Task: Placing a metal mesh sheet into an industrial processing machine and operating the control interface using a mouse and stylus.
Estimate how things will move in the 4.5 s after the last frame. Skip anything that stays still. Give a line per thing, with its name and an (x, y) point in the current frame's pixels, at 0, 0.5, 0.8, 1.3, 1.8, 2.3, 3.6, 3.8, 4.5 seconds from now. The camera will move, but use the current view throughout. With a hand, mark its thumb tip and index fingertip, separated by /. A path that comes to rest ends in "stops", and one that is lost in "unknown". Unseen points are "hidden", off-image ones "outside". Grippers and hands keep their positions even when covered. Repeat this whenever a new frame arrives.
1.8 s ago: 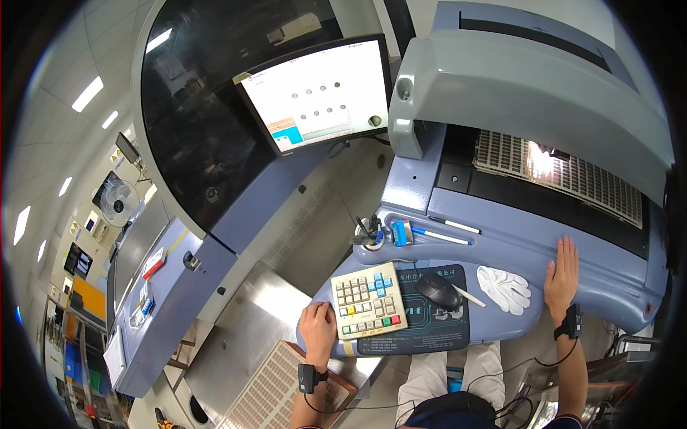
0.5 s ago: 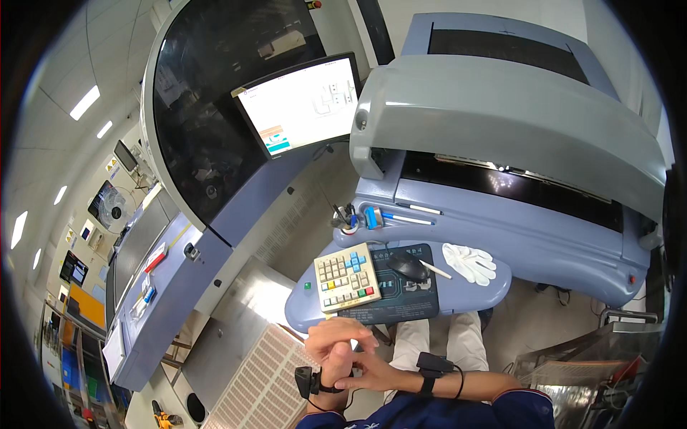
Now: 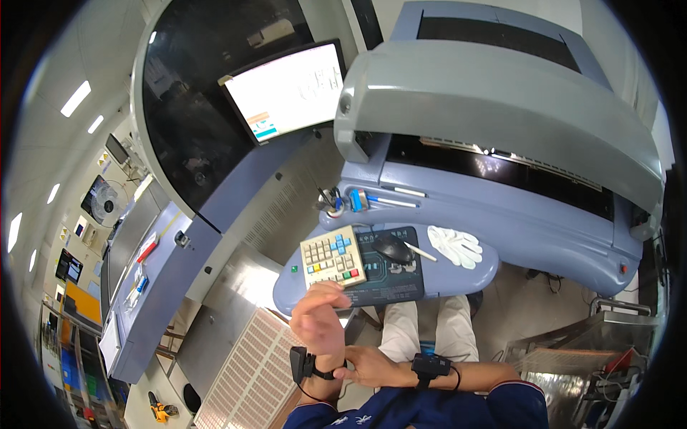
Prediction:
white stylus pen: (421, 252) (423, 250) (427, 231) (521, 181) hidden hidden hidden hidden hidden
left hand: (297, 318)/(330, 297) (289, 268)/(290, 263) (289, 266)/(290, 265) (291, 270)/(292, 268) (295, 269)/(294, 266) (297, 270)/(296, 267) (298, 276)/(296, 269) unknown
right hand: (331, 374)/(331, 356) (435, 261)/(439, 254) (428, 234)/(433, 232) (505, 179)/(505, 177) (521, 162)/(525, 151) (519, 163)/(527, 152) (528, 167)/(533, 160) stops

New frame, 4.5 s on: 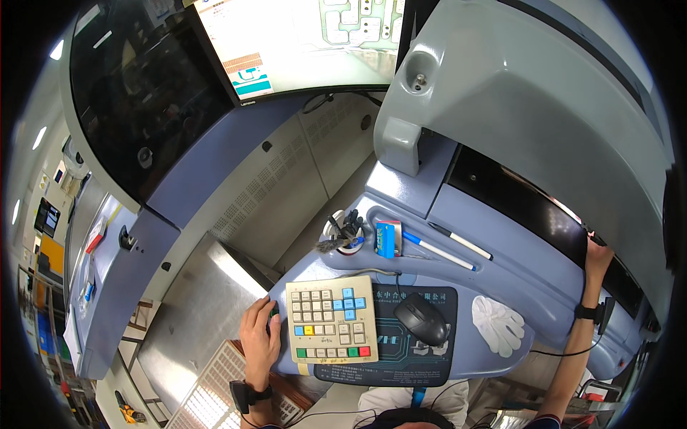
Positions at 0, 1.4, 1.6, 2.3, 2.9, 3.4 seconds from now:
right hand: (592, 232)/(598, 228) (589, 233)/(595, 227) (592, 230)/(597, 231) (593, 229)/(597, 231) (590, 230)/(594, 228) (512, 320)/(515, 315)

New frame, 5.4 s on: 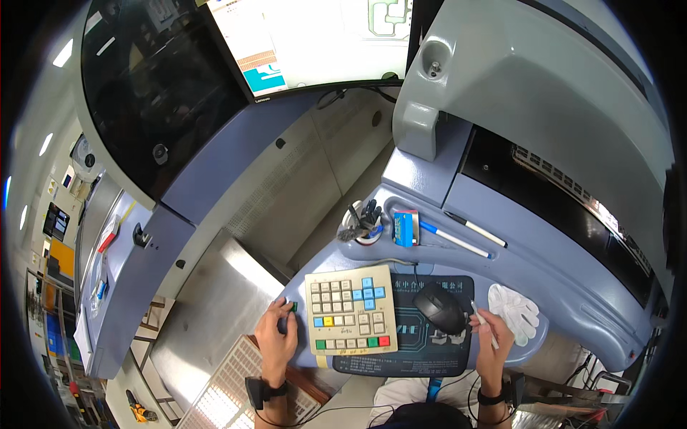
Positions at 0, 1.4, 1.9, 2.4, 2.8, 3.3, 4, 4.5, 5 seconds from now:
white stylus pen: (485, 326) (468, 311) (475, 318) stops
copper mesh sheet: (569, 187) (569, 187) (604, 170) (631, 179) hidden (650, 194) (665, 235) hidden hidden
left hand: (290, 313)/(285, 316) (294, 301)/(289, 299) (293, 295)/(287, 292) (296, 293)/(289, 292) (298, 294)/(292, 291) (297, 292)/(291, 287) (293, 294)/(287, 291) stops
right hand: (484, 322)/(480, 311) (473, 314)/(475, 302) (594, 215)/(603, 189) (623, 198)/(626, 194) unknown

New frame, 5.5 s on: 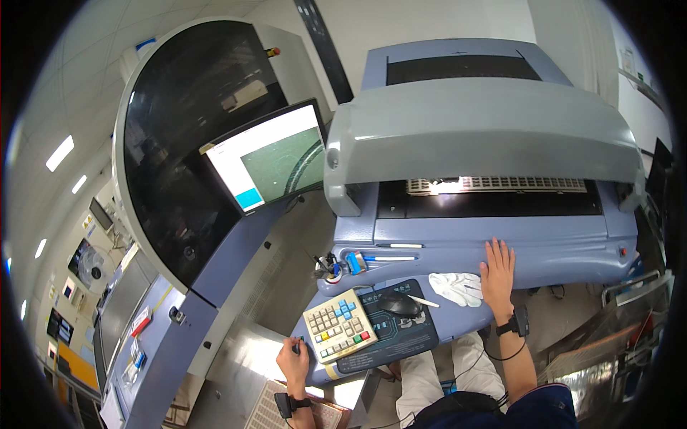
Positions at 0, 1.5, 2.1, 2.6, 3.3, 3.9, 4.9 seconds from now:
copper mesh sheet: (496, 184) (496, 184) (507, 156) (508, 184) hidden (641, 335) (608, 346)
left hand: (301, 341)/(295, 341) (301, 340)/(295, 335) (288, 342)/(281, 334) (346, 386)/(333, 379) (517, 350)/(508, 349) (578, 383)/(583, 374) (442, 358)/(443, 354)
right hand: (484, 265)/(488, 244) (487, 265)/(491, 245) (515, 186)/(501, 188) (521, 204)/(517, 197) (558, 391)/(551, 382) (601, 367)/(595, 364) (572, 357)/(574, 355)

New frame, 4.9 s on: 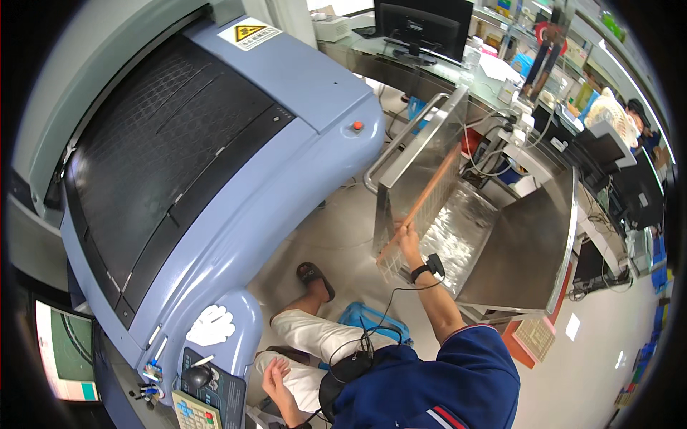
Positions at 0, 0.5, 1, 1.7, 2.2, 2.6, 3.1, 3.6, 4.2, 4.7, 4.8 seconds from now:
copper mesh sheet: outside outside outside outside (125, 216) (173, 152) (139, 183) (137, 192) (143, 196) stops
left hand: (273, 367)/(275, 358) outside outside outside outside outside outside outside stops
right hand: (401, 227)/(403, 221) (399, 211)/(398, 206) (295, 313)/(278, 297) outside (289, 167)/(281, 167) (277, 97)/(275, 102) (163, 224)/(156, 202) (168, 240)/(160, 210) (208, 269)/(193, 250) (212, 267)/(201, 255) (212, 266)/(202, 255)

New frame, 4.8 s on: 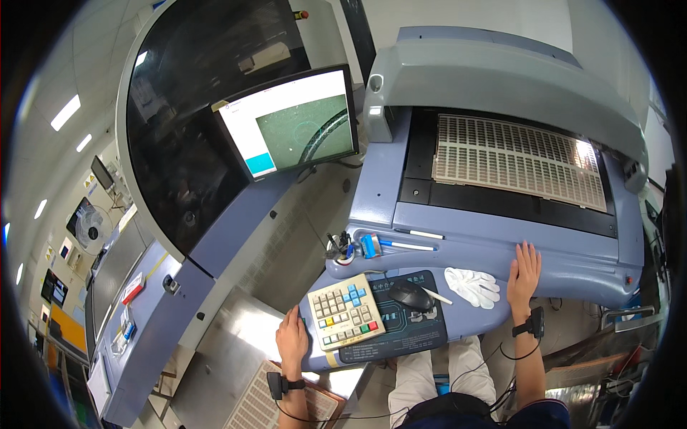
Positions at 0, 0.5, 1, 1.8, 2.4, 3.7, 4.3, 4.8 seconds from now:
copper mesh sheet: (522, 158) (522, 158) (522, 158) (522, 158) (522, 157) (536, 145) (520, 159) (520, 160)
right hand: (517, 261)/(519, 246) (518, 263)/(520, 248) (522, 264)/(524, 249) (524, 265)/(527, 249) (534, 194)/(536, 165) (547, 154)/(541, 154) (496, 201)/(504, 183) (501, 219)/(510, 199)

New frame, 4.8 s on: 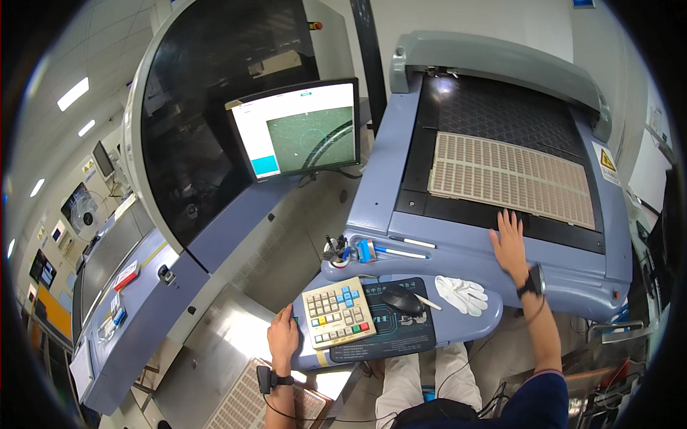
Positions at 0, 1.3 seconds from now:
right hand: (492, 233)/(502, 214) (503, 280)/(510, 263)

